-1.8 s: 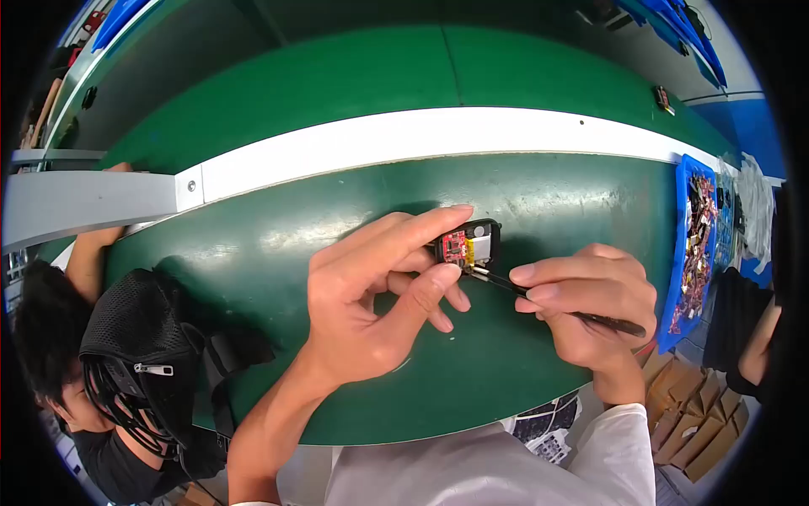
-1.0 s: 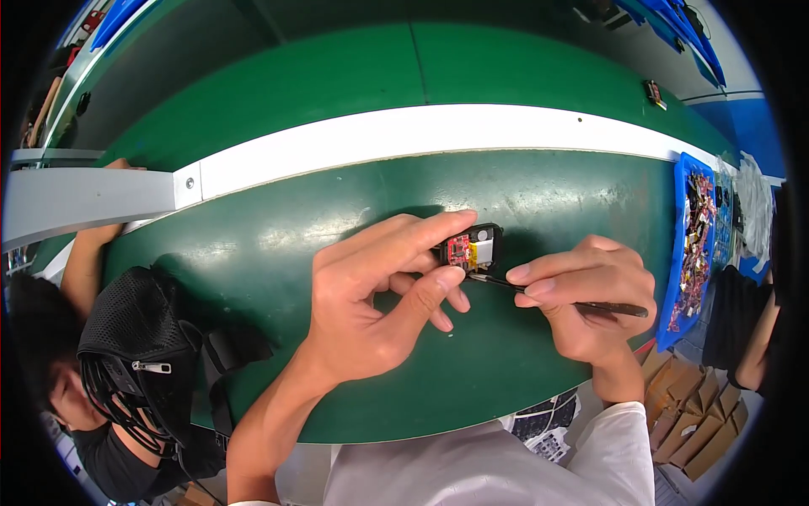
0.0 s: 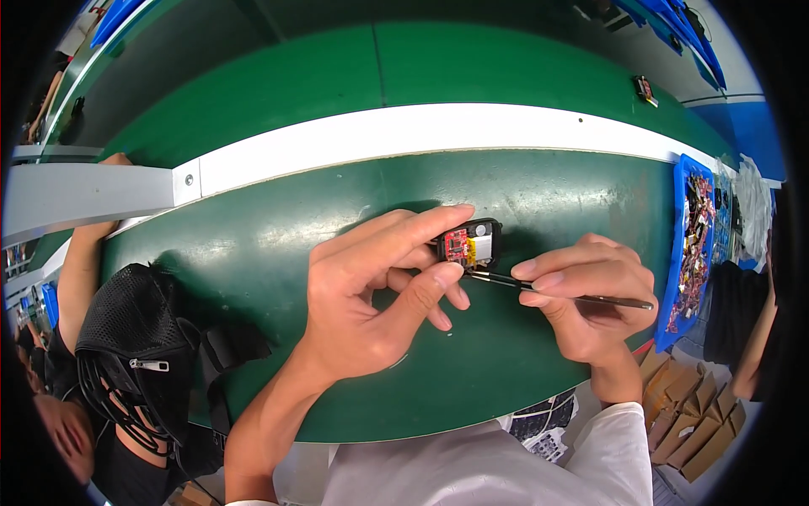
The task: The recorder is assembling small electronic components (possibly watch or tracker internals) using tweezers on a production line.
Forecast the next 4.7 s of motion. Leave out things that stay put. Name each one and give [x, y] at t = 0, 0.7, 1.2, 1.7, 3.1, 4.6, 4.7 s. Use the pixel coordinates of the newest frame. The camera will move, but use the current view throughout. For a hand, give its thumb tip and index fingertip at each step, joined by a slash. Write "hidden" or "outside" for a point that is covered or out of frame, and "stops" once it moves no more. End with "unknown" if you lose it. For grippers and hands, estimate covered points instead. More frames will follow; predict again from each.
black watch case with red circuit board: [469, 244] [483, 246] [493, 251] [480, 267] [475, 252] [484, 270] [483, 270]
black tweezers: [560, 291] [573, 286] [579, 286] [567, 302] [561, 307] [571, 319] [571, 319]
left hand: [450, 266]/[466, 209] [464, 266]/[482, 211] [471, 267]/[493, 218] [455, 279]/[484, 233] [442, 269]/[464, 221] [449, 286]/[475, 238] [448, 286]/[476, 240]
right hand: [517, 290]/[538, 285] [533, 277]/[552, 284] [541, 275]/[556, 286] [531, 289]/[544, 306] [521, 298]/[538, 297] [536, 311]/[548, 317] [535, 311]/[547, 318]

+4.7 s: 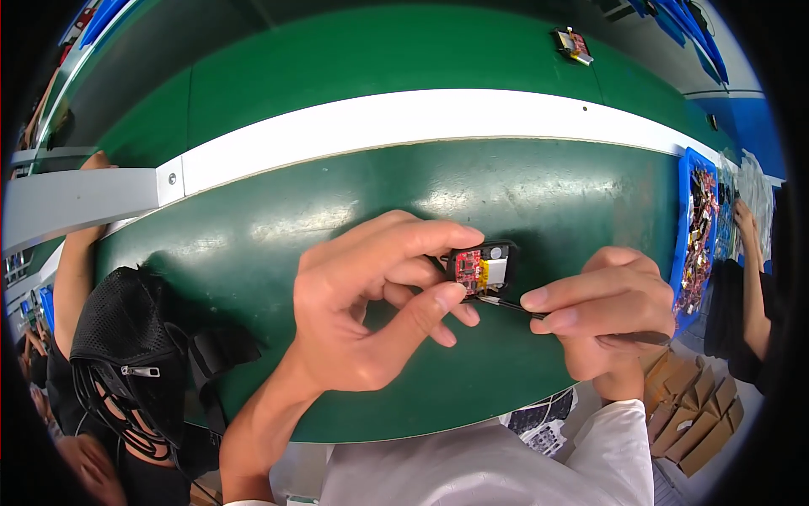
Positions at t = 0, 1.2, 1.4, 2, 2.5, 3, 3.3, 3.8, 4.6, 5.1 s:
black tweezers: [575, 321] [561, 345] [552, 352] [573, 338] [571, 325] [575, 315] [569, 322] [566, 322] [564, 325] [552, 341]
left hand: [445, 284]/[475, 236] [453, 287]/[481, 245] [449, 287]/[476, 247] [449, 289]/[461, 238] [443, 281]/[464, 233] [435, 274]/[458, 225] [436, 276]/[457, 225] [435, 275]/[458, 225] [437, 277]/[464, 234] [441, 280]/[471, 245]
right hand: [538, 311]/[551, 320] [539, 327]/[542, 335] [540, 333]/[539, 342] [530, 341]/[564, 342] [515, 332]/[558, 327] [527, 319]/[551, 315] [517, 320]/[562, 320] [516, 324]/[558, 320] [520, 317]/[553, 326] [532, 326]/[527, 325]

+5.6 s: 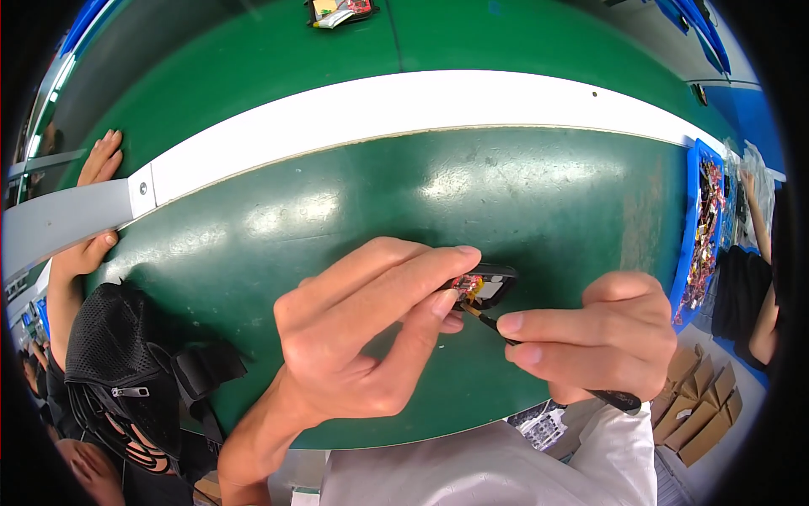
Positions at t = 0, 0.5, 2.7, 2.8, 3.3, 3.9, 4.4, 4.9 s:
black watch case with red circuit board: [480, 286] [472, 278] [466, 282] [464, 279] [463, 271] [460, 259] [459, 255] [469, 268]
black tweezers: [552, 358] [541, 359] [573, 338] [568, 340] [560, 339] [564, 294] [564, 279] [575, 322]
left hand: [430, 286]/[462, 251] [429, 282]/[450, 243] [419, 291]/[423, 245] [418, 287]/[426, 240] [419, 278]/[425, 230] [425, 272]/[440, 215] [433, 274]/[439, 216] [440, 292]/[452, 233]
right hand: [534, 343]/[525, 347] [528, 341]/[522, 343] [521, 345]/[572, 340] [514, 340]/[561, 341] [510, 338]/[553, 338] [517, 302]/[541, 300] [532, 287]/[548, 281] [535, 308]/[549, 330]

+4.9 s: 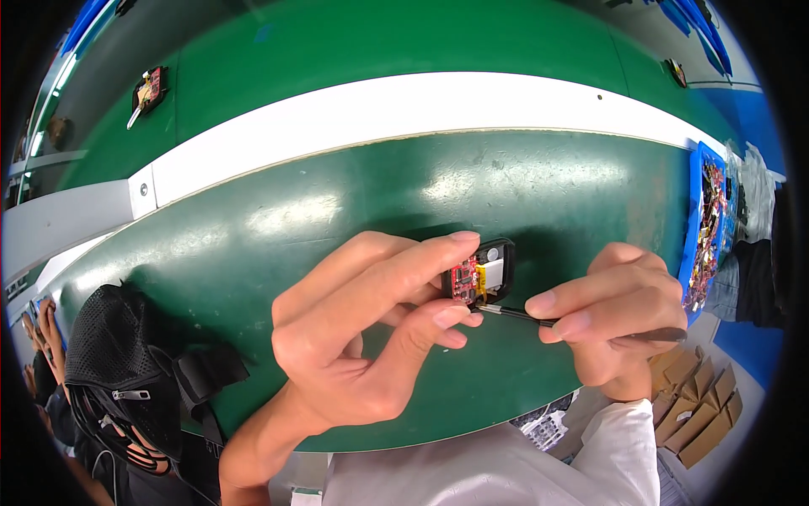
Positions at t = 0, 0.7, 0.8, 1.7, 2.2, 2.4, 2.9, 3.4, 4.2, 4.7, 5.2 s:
black tweezers: [583, 326] [562, 368] [556, 366] [565, 353] [587, 296] [587, 297] [583, 290] [580, 284] [582, 313] [578, 331] [573, 351]
left hand: [449, 296]/[462, 237] [454, 308]/[470, 262] [450, 306]/[468, 263] [432, 293]/[454, 247] [426, 277]/[444, 223] [430, 280]/[454, 236] [433, 280]/[444, 227] [440, 282]/[444, 225] [432, 289]/[460, 236] [431, 288]/[456, 234] [438, 301]/[456, 247]
right hand: [543, 313]/[557, 334] [537, 345]/[552, 360] [535, 345]/[547, 360] [538, 343]/[547, 353] [535, 322]/[574, 293] [535, 321]/[572, 290] [544, 302]/[582, 288] [539, 301]/[557, 284] [539, 310]/[558, 321] [528, 328]/[565, 339] [533, 345]/[567, 356]

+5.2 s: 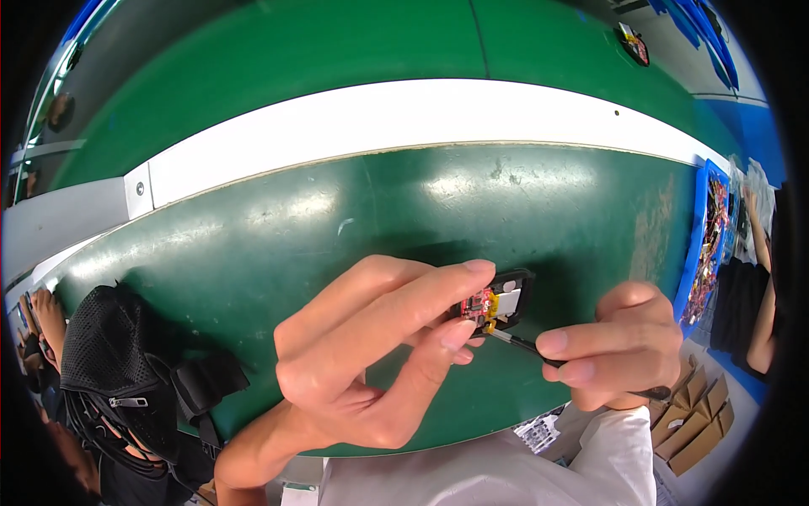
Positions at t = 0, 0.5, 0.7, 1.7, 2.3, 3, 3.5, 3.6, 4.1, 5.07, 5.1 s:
black watch case with red circuit board: [493, 302] [507, 325] [501, 324] [495, 312] [497, 321] [484, 322] [484, 323] [485, 320] [485, 305] [489, 321] [490, 320]
black tweezers: [578, 369] [570, 399] [565, 403] [564, 394] [554, 395] [555, 401] [551, 401] [548, 401] [534, 401] [549, 400] [549, 400]
left hand: [449, 319]/[470, 265] [456, 336]/[468, 293] [455, 334]/[467, 291] [462, 336]/[495, 285] [448, 334]/[503, 298] [452, 344]/[494, 299] [452, 333]/[493, 294] [452, 331]/[492, 292] [451, 321]/[490, 273] [454, 331]/[481, 285] [455, 334]/[481, 287]
right hand: [538, 362]/[573, 374] [545, 379]/[566, 402] [545, 384]/[559, 407] [540, 373]/[555, 396] [533, 369]/[547, 392] [536, 379]/[542, 398] [530, 373]/[539, 397] unknown

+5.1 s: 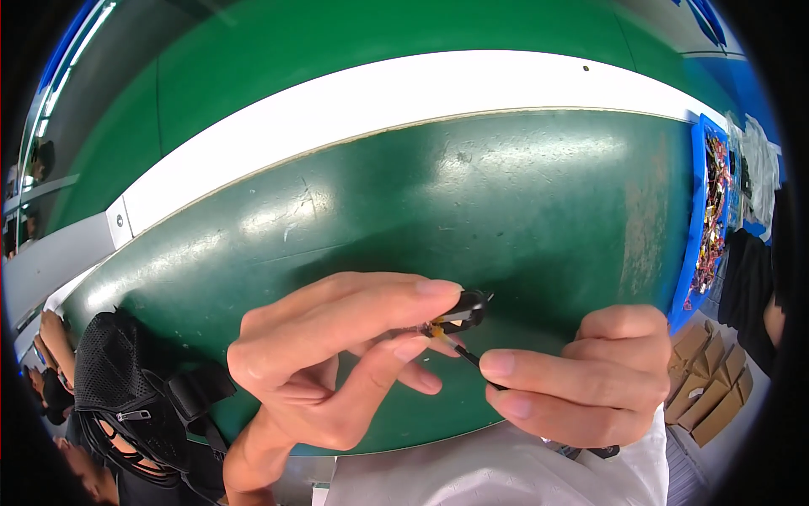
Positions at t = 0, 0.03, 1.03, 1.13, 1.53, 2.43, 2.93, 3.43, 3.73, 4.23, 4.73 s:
black watch case with red circuit board: [449, 316] [448, 316] [440, 318] [437, 317] [437, 305] [427, 290] [424, 273] [419, 268] [416, 267] [354, 212] [93, 351]
black tweezers: [527, 400] [527, 399] [536, 387] [534, 384] [546, 377] [569, 254] [566, 221] [554, 212] [555, 207] [529, 175] [507, 169]
left hand: [415, 329]/[432, 279] [415, 332]/[431, 281] [401, 332]/[441, 287] [402, 330]/[440, 281] [400, 322]/[431, 258] [405, 308]/[418, 229] [409, 303]/[418, 226] [408, 290]/[421, 242] [409, 283]/[432, 239] [369, 242]/[356, 174] [126, 386]/[60, 313]
right hand: [505, 375]/[516, 391] [506, 376]/[517, 391] [507, 364]/[524, 378] [508, 361]/[525, 376] [513, 361]/[538, 375] [531, 268]/[543, 259] [528, 232]/[545, 236] [517, 221]/[528, 201] [513, 215]/[525, 192] [489, 188]/[502, 176] [482, 179]/[493, 167]

